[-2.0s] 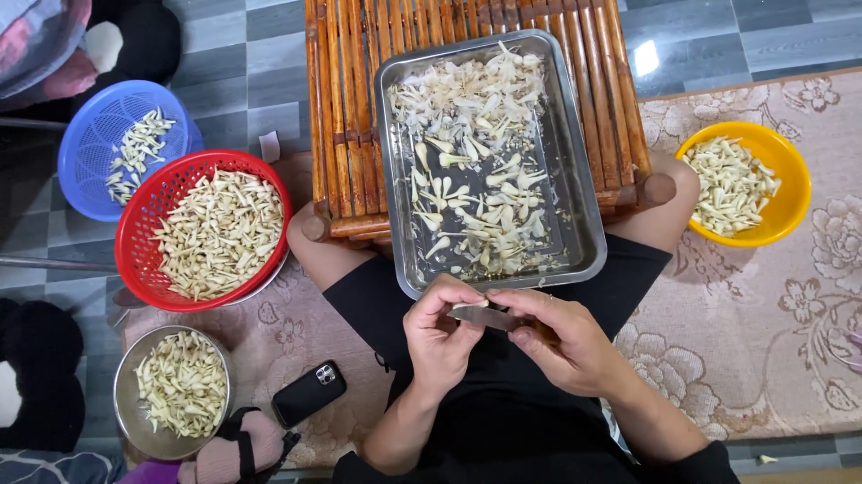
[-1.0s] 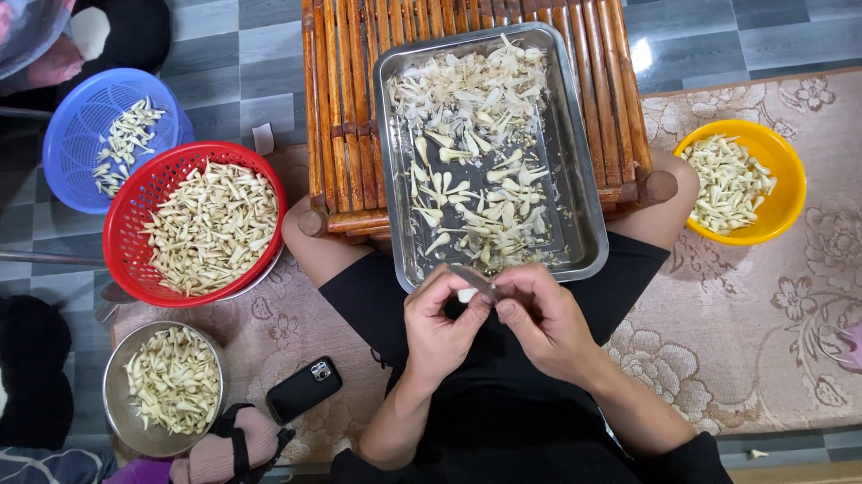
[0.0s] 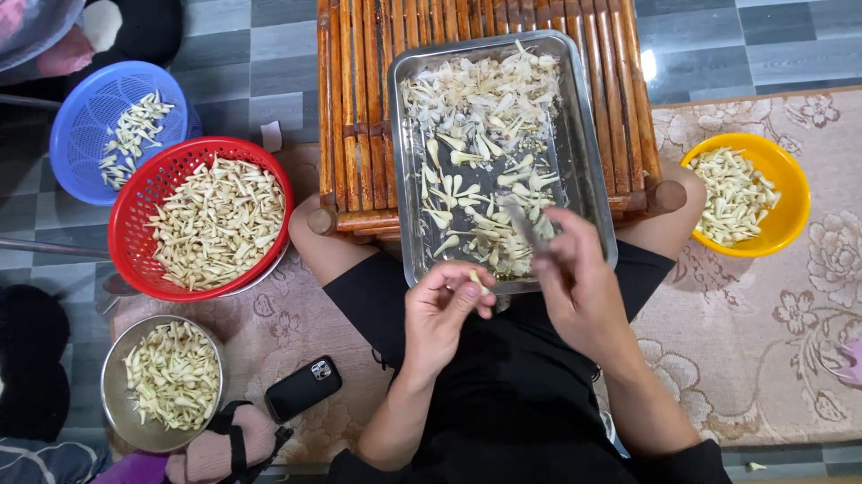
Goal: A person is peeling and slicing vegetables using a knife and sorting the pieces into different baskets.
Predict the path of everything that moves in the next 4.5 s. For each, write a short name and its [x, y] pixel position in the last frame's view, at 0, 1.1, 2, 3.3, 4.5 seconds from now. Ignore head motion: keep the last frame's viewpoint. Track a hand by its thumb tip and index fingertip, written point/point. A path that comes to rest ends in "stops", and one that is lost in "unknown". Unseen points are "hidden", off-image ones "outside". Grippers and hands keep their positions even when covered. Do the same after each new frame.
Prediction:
small knife with yellow handle: [531, 238] [731, 276] [519, 299] [531, 292] [526, 298]
left hand: [476, 282]/[482, 273] [475, 176]/[462, 176] [499, 287]/[493, 280] [493, 291]/[484, 289] [486, 290]/[480, 286]
right hand: [543, 257]/[548, 210] [761, 254]/[714, 237] [527, 322]/[514, 270] [541, 309]/[523, 263] [538, 315]/[515, 266]

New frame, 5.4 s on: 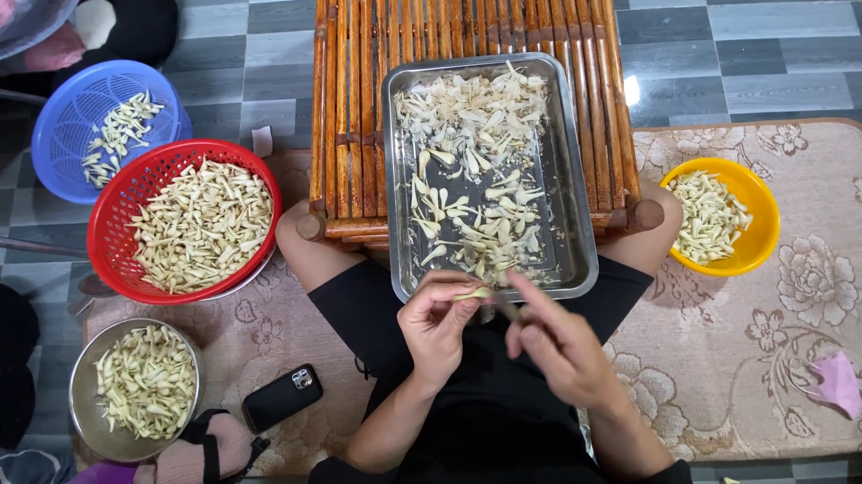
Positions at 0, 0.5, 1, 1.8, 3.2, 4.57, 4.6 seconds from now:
small knife with yellow handle: [510, 312] [499, 320] [503, 302] [496, 309] [502, 348] [505, 310] [502, 315]
small white scallion bulb: [475, 293] [478, 301] [477, 308] [474, 298] [477, 333] hidden hidden
left hand: [475, 301]/[474, 292] [486, 316]/[471, 312] [481, 317]/[463, 319] [472, 306]/[460, 303] [492, 339]/[486, 330] [485, 322]/[485, 310] [485, 322]/[485, 310]
right hand: [521, 334]/[509, 273] [507, 340]/[491, 287] [514, 324]/[495, 279] [505, 332]/[487, 286] [516, 358]/[486, 324] [517, 330]/[496, 290] [516, 335]/[494, 295]

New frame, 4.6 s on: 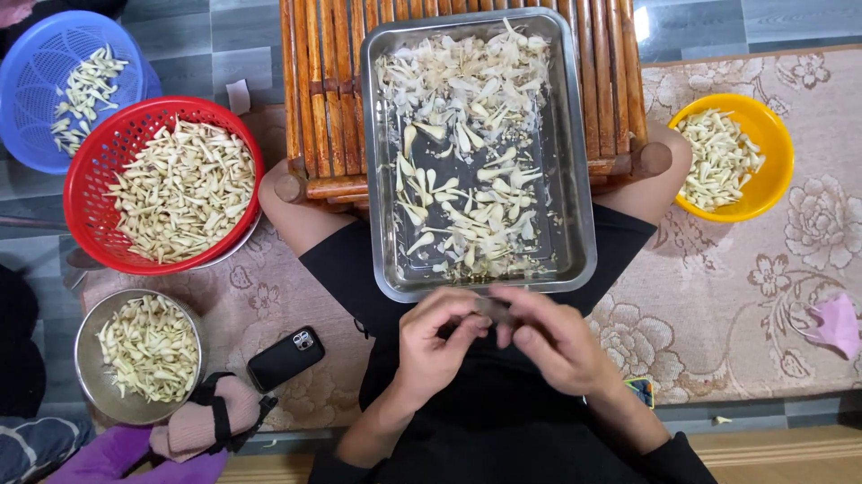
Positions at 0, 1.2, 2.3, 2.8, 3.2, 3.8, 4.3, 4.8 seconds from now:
small knife with yellow handle: [502, 313] hidden [558, 314] [527, 336] [511, 342] [509, 339] [508, 337] [506, 330]
left hand: [483, 320]/[484, 308] [426, 155]/[440, 148] [415, 203]/[440, 187] [505, 319]/[504, 304] [492, 332]/[491, 316] [503, 329]/[495, 315] [498, 325]/[491, 322] [499, 319]/[485, 327]
right hand: [517, 335]/[494, 292] [663, 305]/[686, 248] [557, 335]/[550, 289] [539, 354]/[523, 305] [525, 365]/[502, 319] [526, 359]/[501, 319] [522, 358]/[502, 321] [514, 350]/[504, 315]

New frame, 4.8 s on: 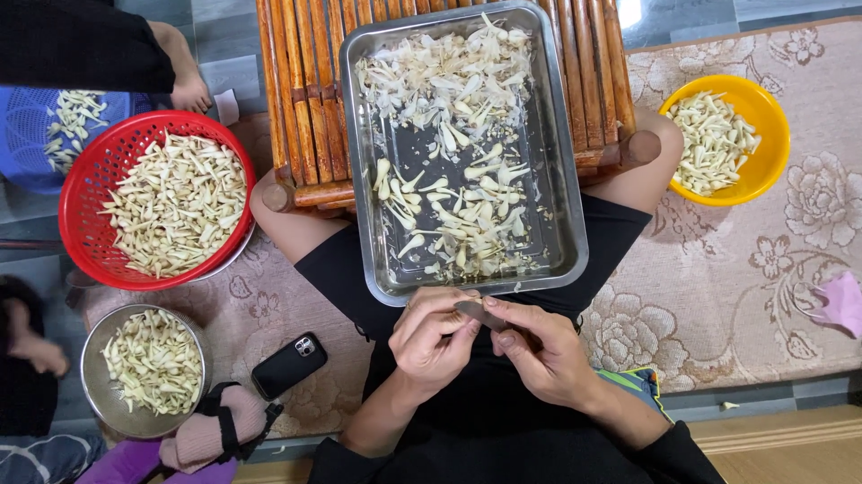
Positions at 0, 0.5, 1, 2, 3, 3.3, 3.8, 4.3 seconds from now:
small knife with yellow handle: [492, 320] [510, 288] [493, 338] [507, 317] [488, 333] [490, 330] [486, 323] [540, 276]
small white scallion bulb: [475, 300] [470, 315] [468, 307] [483, 314] [476, 319] [473, 315] [469, 307] [464, 300]
left hand: [482, 311]/[466, 320] [485, 320]/[473, 312] [461, 312]/[460, 304] [480, 320]/[475, 316] [477, 328]/[480, 314] [475, 329]/[477, 311] [481, 324]/[484, 313] [460, 300]/[477, 286]
right hand: [501, 339]/[489, 305] [524, 311]/[522, 257] [499, 355]/[480, 306] [512, 335]/[494, 295] [511, 350]/[487, 309] [505, 346]/[482, 313] [497, 338]/[492, 321] [548, 282]/[539, 258]

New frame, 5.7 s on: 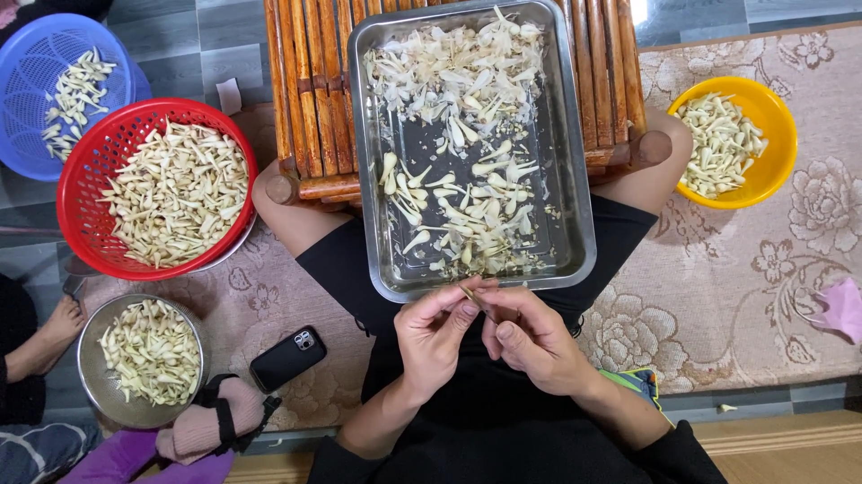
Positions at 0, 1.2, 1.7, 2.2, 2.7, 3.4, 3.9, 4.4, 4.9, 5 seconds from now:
small knife with yellow handle: [492, 313] [491, 311] [493, 311] [491, 312] [493, 312] [509, 307] [490, 313] stops
left hand: [477, 308]/[479, 281] [481, 301]/[477, 271] [478, 298]/[477, 270] [476, 297]/[475, 266] [473, 293]/[480, 263] [476, 299]/[475, 263] [488, 301]/[487, 257] [477, 300]/[479, 256] stops
right hand: [501, 332]/[480, 295] [509, 322]/[476, 292] [509, 317]/[477, 289] [504, 323]/[473, 287] [506, 320]/[476, 288] [521, 311]/[493, 279] [507, 331]/[477, 289] [510, 313]/[477, 281] [507, 320]/[478, 289] [507, 318]/[475, 290]

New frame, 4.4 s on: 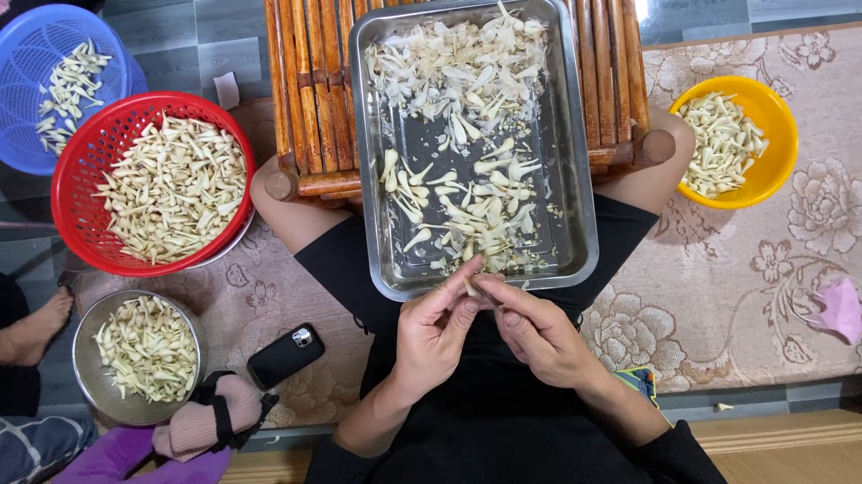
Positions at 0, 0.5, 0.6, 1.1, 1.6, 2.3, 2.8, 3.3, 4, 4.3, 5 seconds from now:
small knife with yellow handle: [493, 302] [490, 305] [490, 305] [548, 299] [556, 296] [541, 290] [529, 305] [566, 289] [557, 291] [583, 289] [463, 308]
small white scallion bulb: [473, 288] [471, 287] [471, 287] [494, 300] [493, 303] [496, 301] [488, 315] [515, 302] [518, 297] [480, 276] [444, 278]
left hand: [478, 298]/[480, 254] [482, 297]/[481, 253] [478, 297]/[480, 253] [501, 312]/[487, 270] [497, 317]/[479, 272] [491, 310]/[484, 275] [476, 305]/[491, 283] [467, 352]/[472, 325] [523, 312]/[521, 299] [457, 270]/[465, 273] [431, 300]/[426, 286]
right hand: [510, 311]/[477, 280] [507, 318]/[478, 287] [507, 316]/[475, 288] [507, 314]/[508, 287] [520, 303]/[513, 299] [509, 287]/[504, 298] [496, 305]/[497, 315] [533, 304]/[530, 299] [527, 305]/[525, 307] [544, 295]/[542, 301] [484, 330]/[460, 274]

